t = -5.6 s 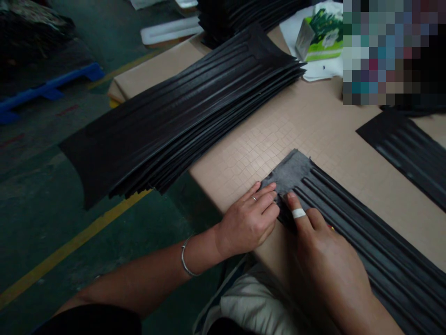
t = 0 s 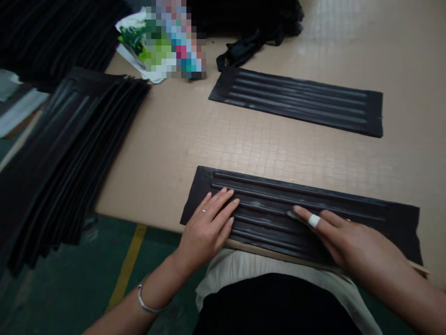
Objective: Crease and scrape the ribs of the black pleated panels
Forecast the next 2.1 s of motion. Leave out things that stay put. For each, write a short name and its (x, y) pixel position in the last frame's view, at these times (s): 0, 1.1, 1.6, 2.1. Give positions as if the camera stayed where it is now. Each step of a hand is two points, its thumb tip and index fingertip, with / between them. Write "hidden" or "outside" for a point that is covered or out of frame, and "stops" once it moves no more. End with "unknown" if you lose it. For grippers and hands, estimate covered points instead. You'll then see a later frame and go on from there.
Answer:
wooden-handled scraper: (355, 242) hidden (306, 233) (344, 250)
left hand: (227, 217)/(238, 201) (230, 219)/(240, 203) (222, 211)/(231, 195) (218, 209)/(226, 192)

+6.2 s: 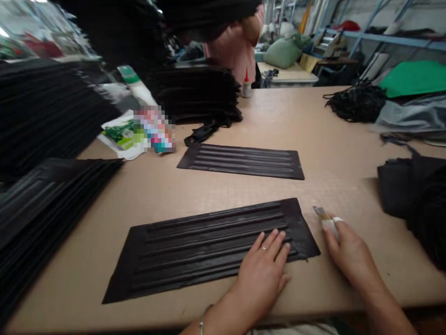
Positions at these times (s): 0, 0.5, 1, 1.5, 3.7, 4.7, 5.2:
black ribbed panel: (216, 249) (221, 246) (215, 249) (202, 254) (226, 238) (219, 234) (221, 234)
wooden-handled scraper: (337, 236) (322, 231) (335, 266) (310, 250) hidden (254, 234) (246, 224)
left hand: (291, 275)/(290, 247) (285, 250)/(284, 232) (284, 248)/(288, 231) (285, 249)/(288, 232) (196, 302)/(202, 277) (202, 297)/(209, 272) (202, 296)/(210, 272)
right hand: (326, 227)/(324, 217) (310, 224)/(309, 218) (312, 254)/(317, 259) (294, 229)/(299, 236) unknown

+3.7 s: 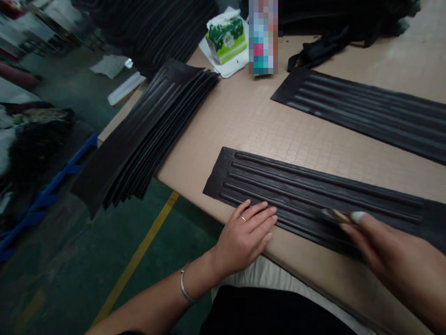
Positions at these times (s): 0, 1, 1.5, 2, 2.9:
black ribbed panel: (317, 200) (308, 193) (312, 193) (310, 204) (319, 208)
wooden-handled scraper: hidden (366, 219) (367, 202) outside (366, 218)
left hand: (269, 233)/(278, 218) (272, 232)/(285, 219) (272, 232)/(285, 219) (289, 228)/(301, 214) (301, 205)/(309, 187)

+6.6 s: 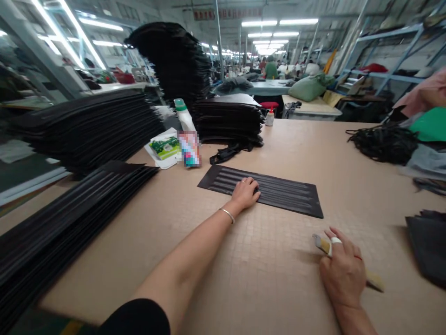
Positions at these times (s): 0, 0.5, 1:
black ribbed panel: (261, 190) (249, 282) (240, 278)
wooden-handled scraper: (346, 263) (321, 303) (274, 275)
left hand: (261, 193)/(259, 188) (237, 307)/(244, 285) (236, 276)/(240, 255)
right hand: (332, 252)/(325, 235) (310, 297)/(290, 271) (259, 271)/(244, 257)

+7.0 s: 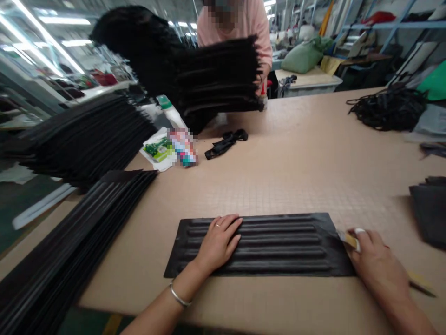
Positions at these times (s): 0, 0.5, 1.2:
black ribbed panel: (258, 245) (261, 259) (262, 257)
wooden-handled scraper: (382, 262) (291, 248) (284, 242)
left hand: (237, 235)/(243, 221) (253, 247)/(258, 231) (252, 244)/(254, 230)
right hand: (353, 246)/(353, 238) (280, 245)/(266, 231) (267, 239)/(258, 236)

